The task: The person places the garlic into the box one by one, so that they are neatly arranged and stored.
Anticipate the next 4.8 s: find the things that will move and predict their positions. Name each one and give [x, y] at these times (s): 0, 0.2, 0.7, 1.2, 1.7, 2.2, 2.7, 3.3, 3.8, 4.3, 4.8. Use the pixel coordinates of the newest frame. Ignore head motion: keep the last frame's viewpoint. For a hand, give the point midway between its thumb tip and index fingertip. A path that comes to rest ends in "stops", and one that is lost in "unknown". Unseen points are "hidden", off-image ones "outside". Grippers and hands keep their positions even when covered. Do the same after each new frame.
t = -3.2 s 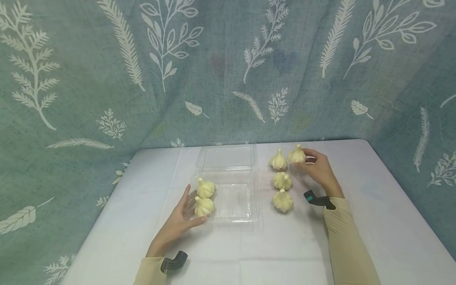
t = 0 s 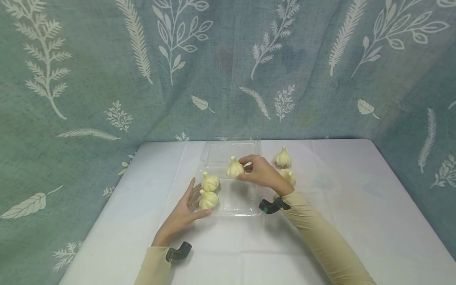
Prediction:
white garlic bulb: [235, 169] [233, 173] [229, 179] [228, 183] stops
right hand: [229, 170] [227, 174] [225, 181] [223, 186] [223, 188] [222, 186] [225, 178] [238, 161] [259, 152] [281, 149] [291, 154]

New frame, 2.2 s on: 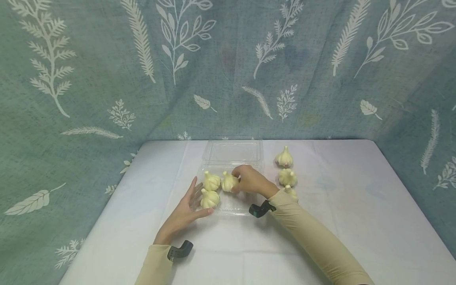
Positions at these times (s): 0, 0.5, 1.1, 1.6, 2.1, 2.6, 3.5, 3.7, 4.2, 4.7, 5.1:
right hand: [224, 186] [227, 177] [240, 160] [261, 152] [283, 149] [293, 154] [289, 167] [288, 170] [286, 175] [283, 177] [283, 178]

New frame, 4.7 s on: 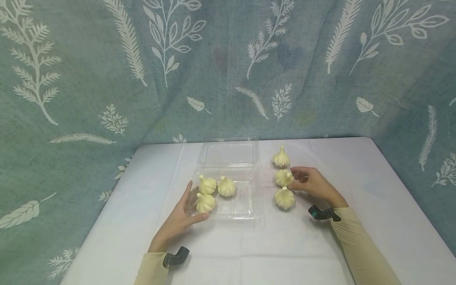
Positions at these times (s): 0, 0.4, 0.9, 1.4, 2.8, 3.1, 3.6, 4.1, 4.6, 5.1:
white garlic bulb: [284, 178] [284, 178] [284, 178] [284, 178] [286, 172] [286, 171] [283, 170] [278, 169] [267, 172] [254, 176]
right hand: [280, 178] [279, 179] [279, 179] [279, 179] [282, 174] [282, 173] [280, 172] [275, 171] [264, 173] [251, 177]

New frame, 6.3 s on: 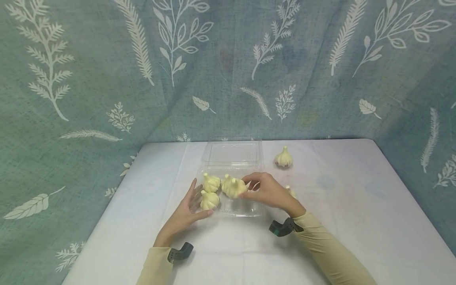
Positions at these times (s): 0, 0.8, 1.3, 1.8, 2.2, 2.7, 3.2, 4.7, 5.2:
white garlic bulb: [237, 188] [231, 197] [230, 199] [230, 200] [229, 201] [229, 203] stops
right hand: [231, 190] [230, 202] [230, 204] [230, 206] [229, 207] [229, 206] [235, 189] [295, 142] [302, 141]

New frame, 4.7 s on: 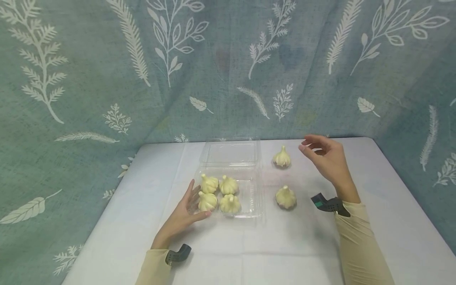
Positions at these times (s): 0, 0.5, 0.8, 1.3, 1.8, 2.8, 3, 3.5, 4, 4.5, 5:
right hand: [293, 142] [300, 140] [299, 143] [297, 148] [292, 153] [281, 159] stops

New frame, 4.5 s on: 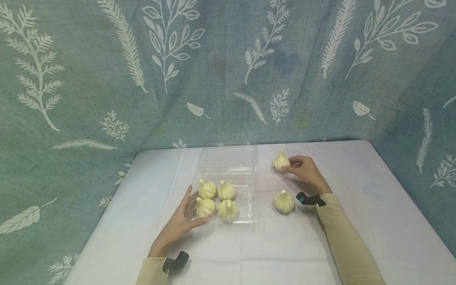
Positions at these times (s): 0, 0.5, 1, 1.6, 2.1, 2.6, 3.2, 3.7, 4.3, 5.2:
white garlic bulb: [281, 162] [282, 161] [278, 158] [273, 157] [266, 160] [258, 166] [250, 174] [246, 179] [243, 184] [242, 188]
right hand: [276, 165] [276, 163] [274, 161] [269, 160] [262, 163] [252, 169] [245, 177] [242, 180] [239, 186] [237, 191]

